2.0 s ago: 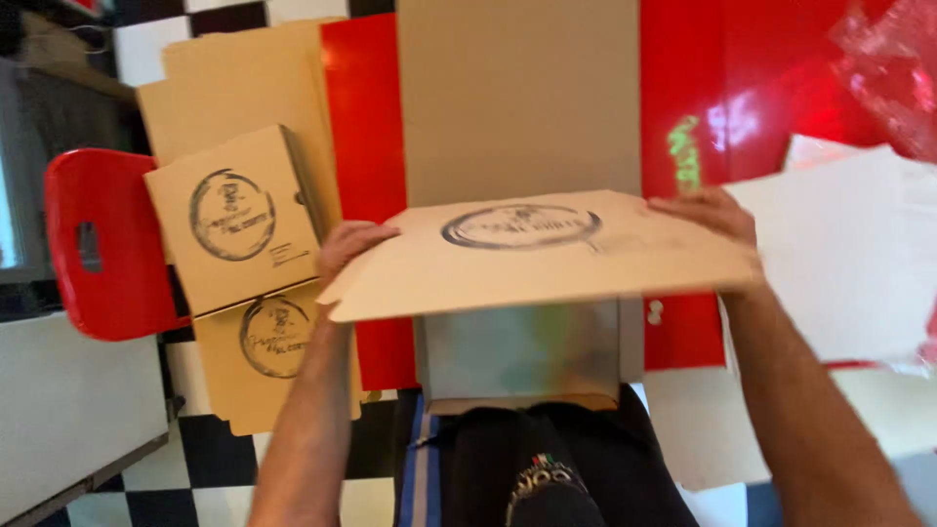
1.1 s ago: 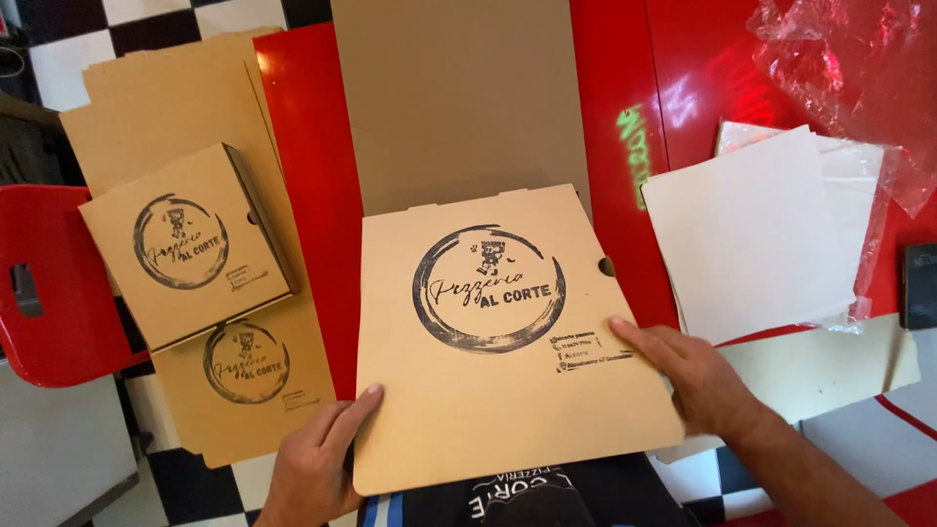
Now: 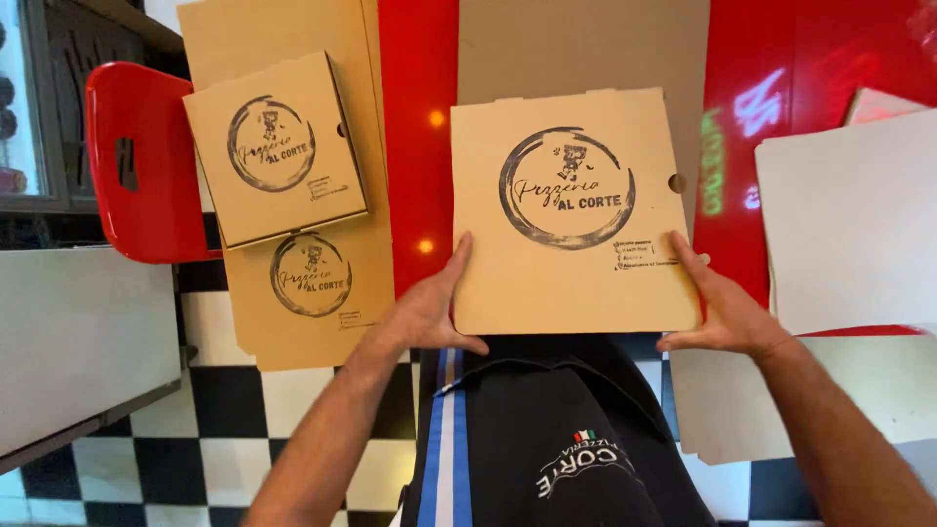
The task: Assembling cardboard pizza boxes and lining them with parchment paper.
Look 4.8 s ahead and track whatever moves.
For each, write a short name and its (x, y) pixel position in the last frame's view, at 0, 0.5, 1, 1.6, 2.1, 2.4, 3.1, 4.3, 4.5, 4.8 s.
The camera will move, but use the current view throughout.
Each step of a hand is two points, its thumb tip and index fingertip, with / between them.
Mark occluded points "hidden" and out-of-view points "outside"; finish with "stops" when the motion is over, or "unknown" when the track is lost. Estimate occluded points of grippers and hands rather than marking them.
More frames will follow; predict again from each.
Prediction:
printed cardboard pizza box: (571, 214) (552, 195) (567, 270) (539, 244) (540, 205) (535, 192) (528, 196) (271, 138) stops
printed cardboard pizza box: (583, 51) (583, 51) (583, 51) (583, 51) (583, 51) (583, 51) (583, 51) (583, 51) (581, 149) (587, 142)
left hand: (483, 352)/(460, 231) (451, 97)/(441, 82) (465, 343)/(458, 289) (479, 357)/(454, 267) (475, 309)/(459, 256) (467, 295)/(458, 268) (432, 283)/(414, 258) (418, 243)/(416, 237) (483, 227)/(457, 202) (473, 216)/(453, 197)
right hand: (658, 348)/(680, 231) (708, 84)/(716, 90) (677, 329)/(672, 247) (634, 348)/(634, 250) (625, 302)/(625, 245) (624, 287)/(611, 267) (619, 244)/(604, 237) (625, 307)/(638, 295) (665, 252)/(696, 235) (668, 241)/(689, 223)

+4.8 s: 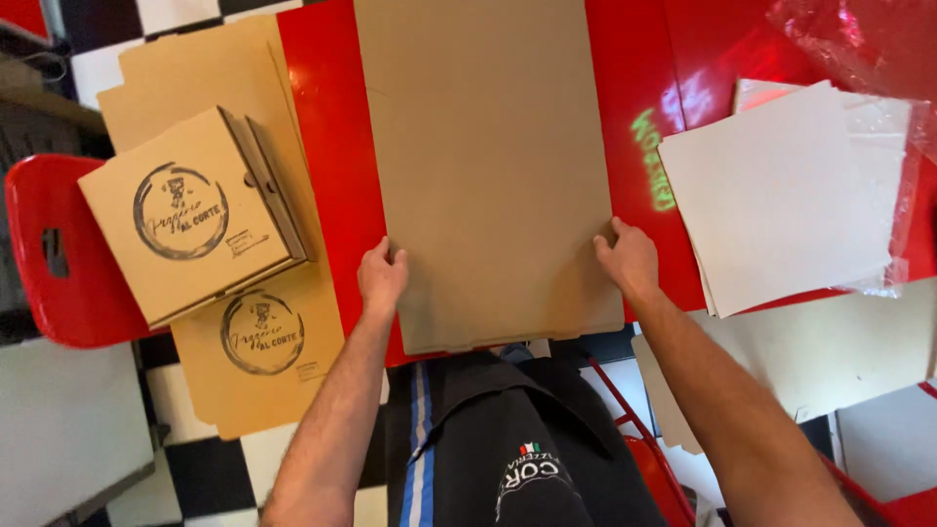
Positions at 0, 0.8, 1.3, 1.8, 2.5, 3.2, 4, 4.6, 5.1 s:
printed cardboard pizza box: (490, 161) (469, 160) (471, 208) (461, 214) (461, 211) (465, 198) (470, 188) (474, 192) (481, 189)
left hand: (405, 249)/(384, 234) (404, 247)/(386, 202) (364, 304)/(389, 282) (388, 315)/(405, 300) (423, 352)/(416, 293) (411, 295)/(408, 274) (430, 310)/(435, 299) stops
right hand: (598, 240)/(617, 218) (573, 241)/(579, 204) (598, 295)/(579, 271) (593, 288)/(578, 273) (577, 304)/(561, 274) (571, 281)/(566, 262) (539, 296)/(535, 283) (534, 301)/(538, 289) (543, 302)/(544, 291)

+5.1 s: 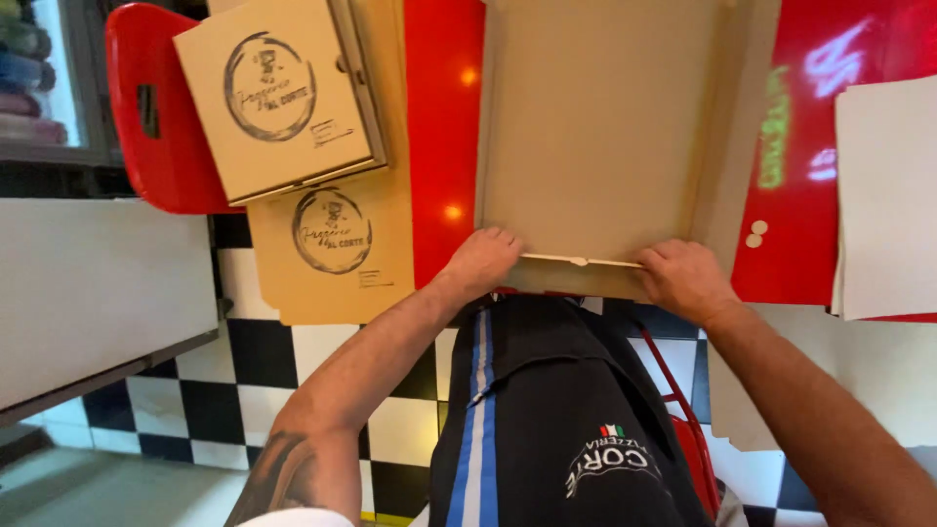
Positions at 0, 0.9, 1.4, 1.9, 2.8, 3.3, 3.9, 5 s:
printed cardboard pizza box: (600, 132) (570, 128) (575, 61) (570, 42) (581, 42) (581, 42) (581, 42) (585, 74)
white parchment sheet: (893, 198) (893, 198) outside outside outside (799, 124) (574, 166) (571, 190)
small cardboard disc: (580, 262) (740, 220) (714, 250) (714, 250) (714, 250) hidden hidden hidden
left hand: (503, 257)/(512, 249) (527, 270)/(532, 253) (583, 285)/(584, 270) (690, 267)/(691, 251) (829, 129)/(828, 114) (625, 156)/(619, 146) (471, 237)/(461, 240) (472, 72)/(455, 51)
right hand: (635, 271)/(638, 260) (740, 221)/(740, 223) (802, 254)/(832, 235) (801, 257)/(822, 236) (808, 277)/(833, 253) (829, 233)/(836, 225) (672, 200)/(685, 207) (697, 73)/(713, 51)

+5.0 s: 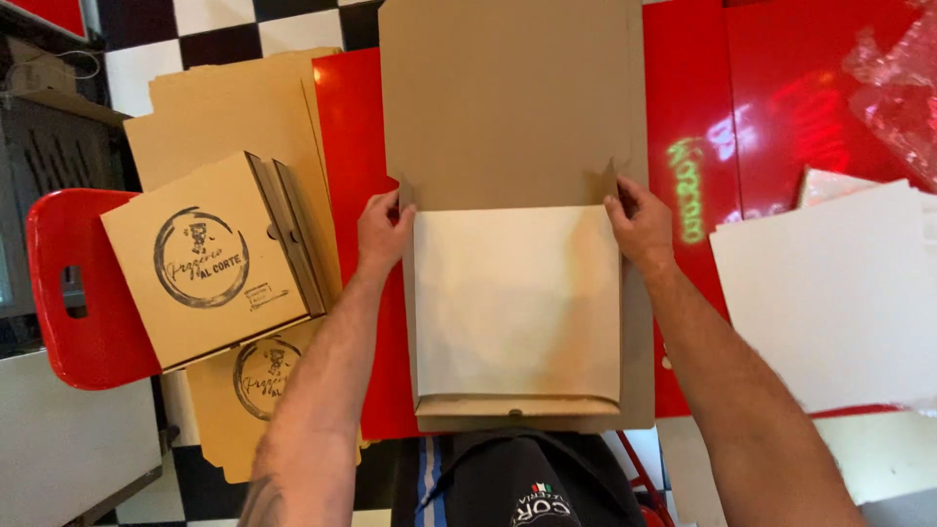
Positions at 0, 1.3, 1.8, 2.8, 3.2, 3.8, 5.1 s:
printed cardboard pizza box: (512, 205) (481, 210) (499, 231) (533, 350) (517, 333) (521, 394) (508, 316)
white parchment sheet: (515, 303) (488, 324) (506, 350) (513, 385) (516, 401) hidden hidden
left hand: (410, 208)/(392, 187) (379, 144)/(361, 102) (396, 168)/(381, 142) (404, 262)/(409, 253) (374, 286)/(370, 267) (373, 370)/(368, 342) (440, 404)/(431, 351)
right hand: (608, 199)/(619, 179) (580, 125)/(596, 109) (599, 162)/(607, 150) (602, 244)/(596, 222) (647, 264)/(628, 232) (646, 338)/(635, 310) (602, 403)/(616, 337)

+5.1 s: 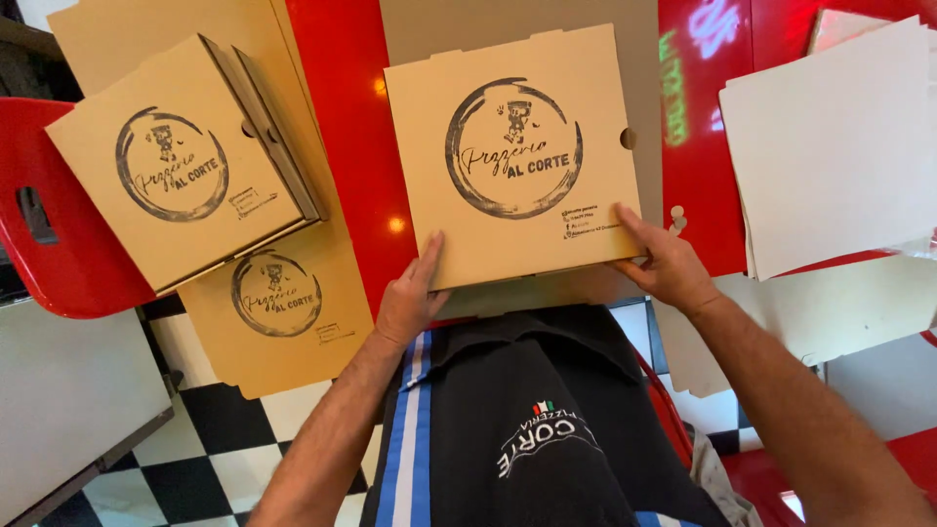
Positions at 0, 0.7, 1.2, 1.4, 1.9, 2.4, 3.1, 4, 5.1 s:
printed cardboard pizza box: (515, 158) (482, 168) (146, 173) (131, 180) (145, 176) stops
printed cardboard pizza box: (512, 18) (512, 18) (512, 18) (512, 18) (512, 18) (501, 137) (499, 152) (520, 174) (502, 174)
left hand: (451, 291)/(437, 230) (414, 269)/(389, 243) (190, 273)/(213, 259) (172, 268)/(190, 262) (283, 251)/(288, 247) (405, 236)/(383, 219) (410, 240)/(388, 185) (394, 276)/(416, 256) (449, 324)/(449, 274)
right hand: (612, 270)/(622, 203) (606, 206)/(593, 216) (473, 219)/(465, 220) (540, 240)/(534, 238) (646, 253)/(643, 246) (607, 205)/(629, 179) (599, 206)/(599, 172) (628, 254)/(617, 238) (610, 304)/(591, 249)

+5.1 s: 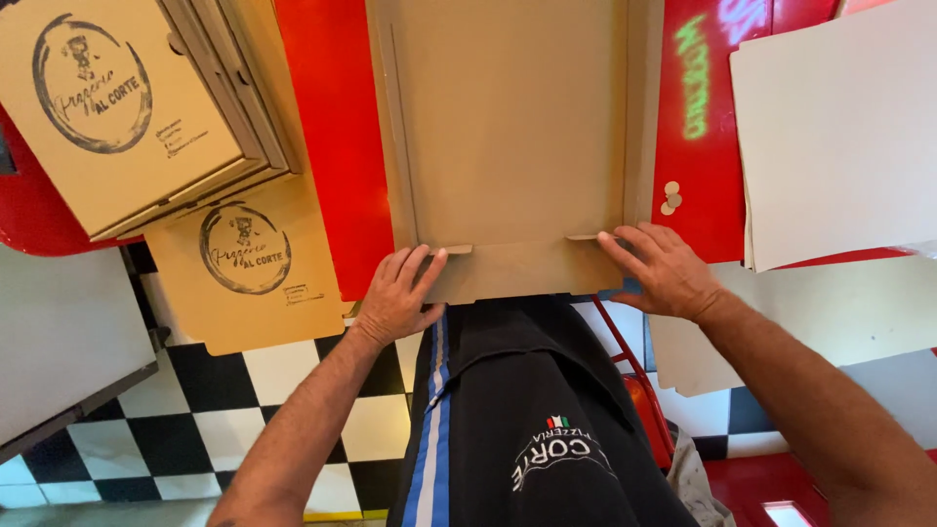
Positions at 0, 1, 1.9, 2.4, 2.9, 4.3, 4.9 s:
printed cardboard pizza box: (509, 139) (526, 119) (511, 118) (517, 94) (531, 42) (498, 6) (498, 6)
white parchment sheet: (842, 142) (842, 142) (842, 142) (842, 142) (842, 142) (827, 156) (807, 156)
small cardboard disc: hidden hidden hidden (537, 249) (705, 201) stops
left hand: (441, 305)/(444, 250) (463, 265)/(476, 242) (458, 270)/(457, 259) (457, 262)/(474, 252) (538, 296)/(527, 232) (753, 117)/(756, 60) (735, 94)/(735, 69)
right hand: (616, 302)/(602, 239) (595, 254)/(610, 223) (582, 261)/(591, 250) (551, 262)/(553, 255) (717, 185)/(737, 202) (759, 196)/(767, 173) (749, 193)/(758, 180)

